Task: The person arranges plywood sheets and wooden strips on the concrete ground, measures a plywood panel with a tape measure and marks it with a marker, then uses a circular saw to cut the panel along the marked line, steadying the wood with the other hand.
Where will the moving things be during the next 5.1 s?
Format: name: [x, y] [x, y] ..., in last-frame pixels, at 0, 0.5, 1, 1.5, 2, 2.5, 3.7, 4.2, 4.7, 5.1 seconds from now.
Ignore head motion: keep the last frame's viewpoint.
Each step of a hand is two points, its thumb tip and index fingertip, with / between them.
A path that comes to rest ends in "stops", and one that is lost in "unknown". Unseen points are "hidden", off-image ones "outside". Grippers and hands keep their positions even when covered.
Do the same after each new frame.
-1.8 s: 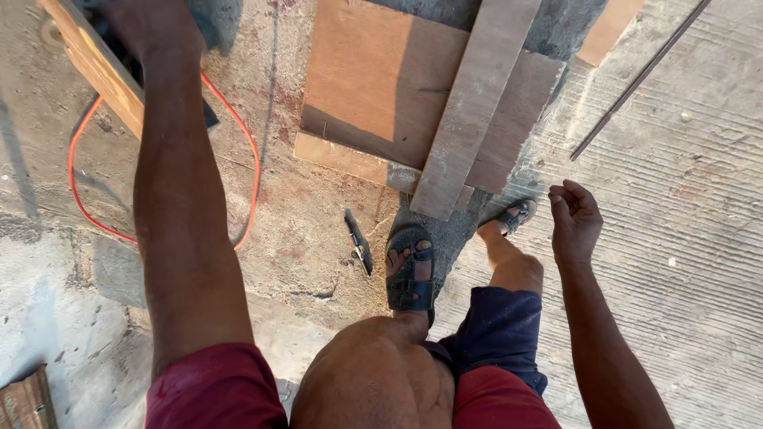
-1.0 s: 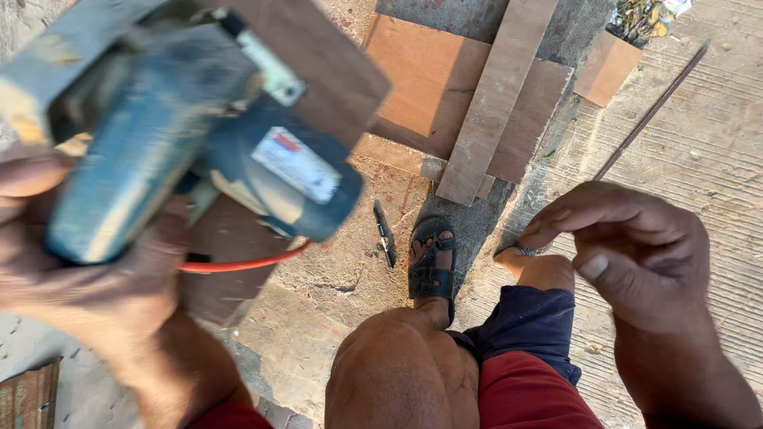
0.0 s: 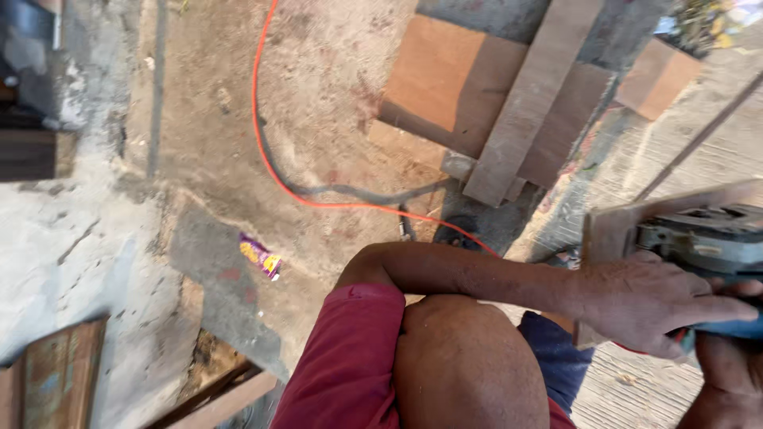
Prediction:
blue circular saw with plywood base: [697, 256] [681, 285] [636, 246] [608, 243] [595, 252] [590, 264] [566, 267] [566, 265] [574, 243] [578, 235]
left hand: [690, 354]/[757, 317] [527, 134]/[508, 92] [529, 136]/[511, 99] [532, 133]/[516, 94] [535, 139]/[520, 98] stops
right hand: outside/[750, 287] [723, 344]/[738, 324] [636, 308]/[658, 270] [593, 312]/[610, 265] [573, 326]/[592, 283] [565, 335]/[585, 293] [521, 328]/[536, 308] [522, 325]/[537, 308] [536, 304]/[548, 288] [540, 296]/[549, 284]

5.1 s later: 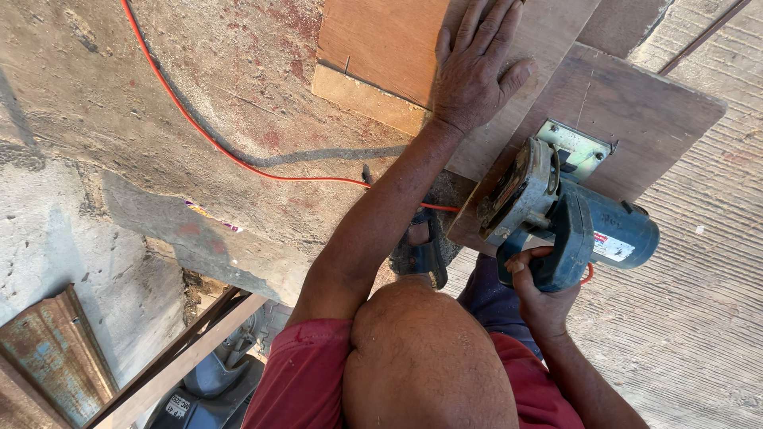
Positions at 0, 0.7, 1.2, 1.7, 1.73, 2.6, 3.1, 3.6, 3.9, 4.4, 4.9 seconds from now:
blue circular saw with plywood base: [568, 195] [579, 185] [576, 187] [603, 251] [604, 251] [597, 251] [602, 247] [628, 236] [655, 208] [619, 160] [327, 2]
wooden T-square guide: [546, 45] [546, 45] [546, 45] [546, 45] [546, 45] [546, 45] [533, 25] [367, 70] [171, 98] [164, 98] [142, 86]
left hand: [533, 65]/[514, 7] [533, 63]/[514, 6] [532, 56]/outside [528, 58]/outside [526, 59]/[507, 0] [525, 38]/outside [525, 69]/outside [379, 156]/[342, 101] [269, 141]/[207, 118] [262, 138]/[214, 124] [258, 133]/[219, 125]
right hand: [520, 264]/[530, 251] [531, 251]/[541, 239] [534, 257]/[559, 221] [596, 328]/[627, 297] [600, 327]/[629, 296] [616, 305]/[637, 273] [625, 305]/[647, 271] [651, 305]/[680, 272] [681, 291]/[718, 253] [661, 265]/[701, 212] [403, 85]/[395, 5]

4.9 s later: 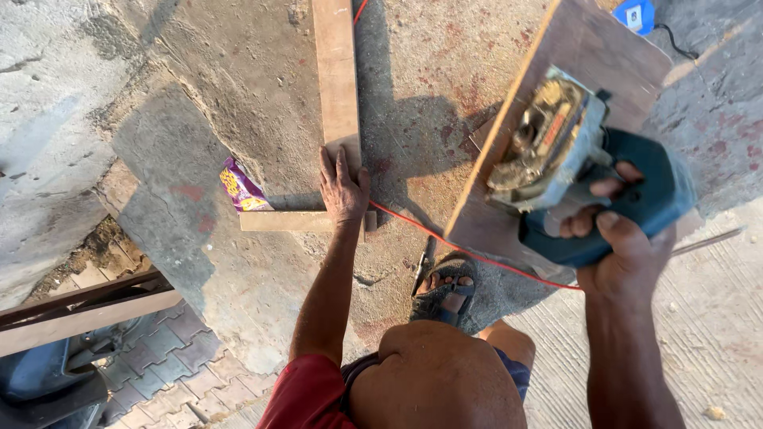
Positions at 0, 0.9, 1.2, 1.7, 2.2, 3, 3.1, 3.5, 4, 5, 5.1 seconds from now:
blue circular saw with plywood base: [578, 155] [607, 28] [648, 23] hidden hidden hidden hidden hidden hidden hidden hidden
wooden T-square guide: [339, 95] [337, 99] [339, 91] [342, 93] [346, 100] [359, 102] stops
brown plywood panel: [486, 133] [486, 133] [486, 133] [486, 133] [486, 133] [486, 133] [486, 133] [674, 215] [675, 218] [635, 195] [663, 198]
orange power cord: [423, 229] [423, 229] [423, 229] [423, 229] [423, 229] [538, 217] [512, 195] [435, 134] [423, 135] [403, 160] [403, 160]
left hand: [362, 170]/[338, 146] [361, 174]/[339, 152] [362, 175]/[338, 153] [356, 178]/[333, 155] [354, 182]/[331, 158] [484, 213]/[486, 206] [464, 188]/[469, 181] [409, 130]/[409, 121] [413, 131]/[413, 121] [469, 134]/[464, 134] [474, 143]/[470, 142]
right hand: [604, 222]/[621, 181] outside [670, 11]/[684, 1] unknown

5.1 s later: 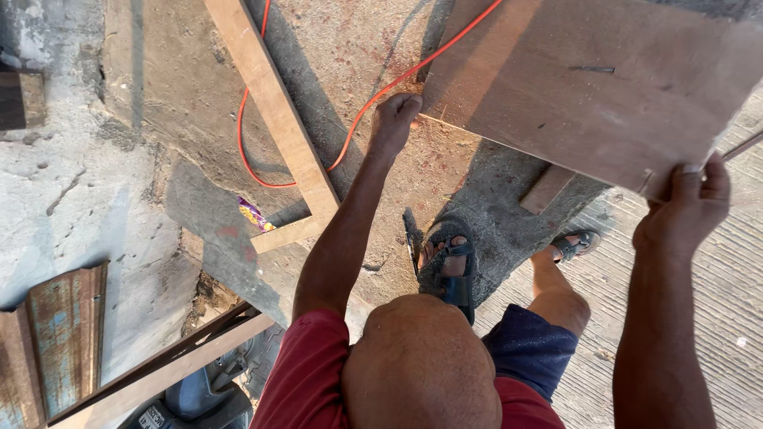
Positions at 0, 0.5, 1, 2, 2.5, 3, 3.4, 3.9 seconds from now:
brown plywood panel: [590, 74] [651, 57] [622, 90] [585, 106] [580, 102] [588, 95] [586, 99] [586, 104]
left hand: [420, 93]/[422, 92] [496, 117]/[500, 104] [551, 205]/[551, 205] [553, 199]/[561, 217] [535, 224]/[538, 227] [521, 205]/[525, 200] [464, 174]/[465, 167] [398, 218]/[397, 217]
right hand: [696, 162]/[707, 147] outside/[761, 106] [644, 154]/[662, 124] [634, 138]/[646, 106] [606, 179]/[620, 159] [561, 199]/[568, 187] [563, 199]/[571, 188] [584, 188]/[589, 181]

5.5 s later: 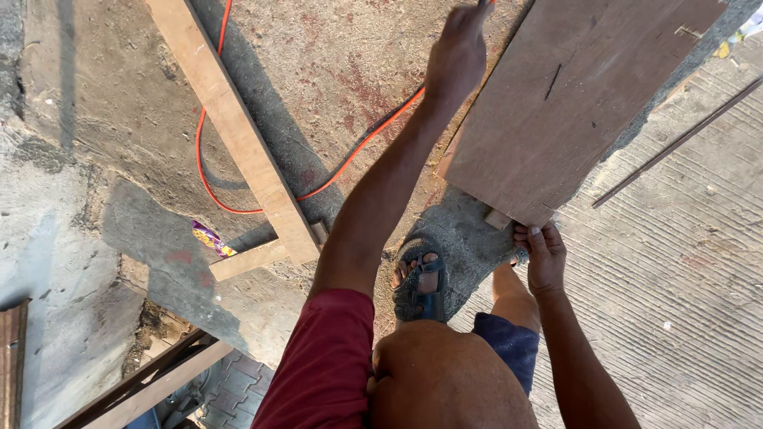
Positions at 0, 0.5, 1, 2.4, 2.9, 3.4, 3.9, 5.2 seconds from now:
brown plywood panel: [572, 89] [577, 117] [571, 144] stops
blue tape measure: hidden hidden [433, 52] [504, 255] [497, 261] [491, 250] [410, 164] [418, 172]
black marker pen: hidden hidden hidden [469, 236] [527, 239] [515, 222] [417, 138] [431, 147]
right hand: [534, 226]/[526, 220] [521, 238]/[516, 231] [519, 236]/[513, 226] [494, 270]/[519, 245] [497, 257]/[504, 249] [512, 252]/[508, 250] [545, 221]/[543, 229] [540, 221]/[543, 230]

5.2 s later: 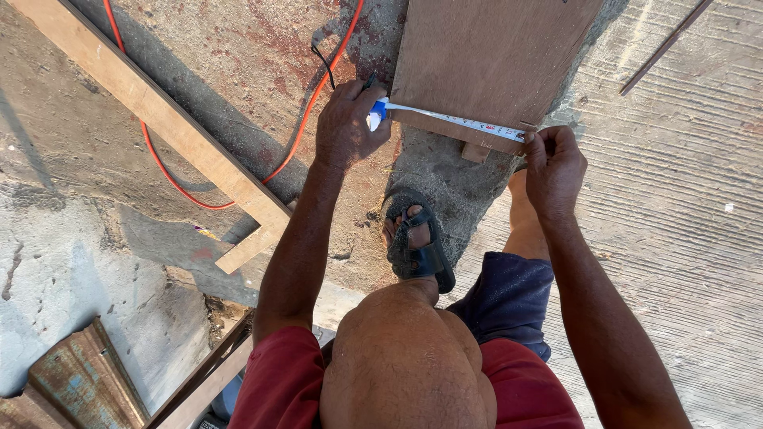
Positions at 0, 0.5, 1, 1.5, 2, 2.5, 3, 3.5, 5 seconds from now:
blue tape measure: [377, 113] [371, 121] [363, 117] [363, 118] [364, 118] [364, 118] [364, 117] [365, 118] [369, 85]
black marker pen: [368, 83] [393, 121] [444, 140] [447, 159] [448, 158] [449, 156] [450, 155] [449, 155] [438, 119]
left hand: [385, 121]/[380, 92] [366, 123]/[383, 88] [479, 144]/[487, 131] [482, 150]/[485, 140] [483, 148]/[486, 140] [483, 150]/[485, 142] [483, 149]/[485, 141] [483, 149]/[485, 142] [449, 97]/[457, 82]
right hand: [530, 133]/[536, 142] [530, 135]/[537, 145] [527, 138]/[534, 145] [526, 137]/[534, 145] [526, 138]/[534, 145] [526, 137]/[536, 145] [526, 138]/[535, 146] [527, 138]/[536, 146] [543, 122]/[547, 128]

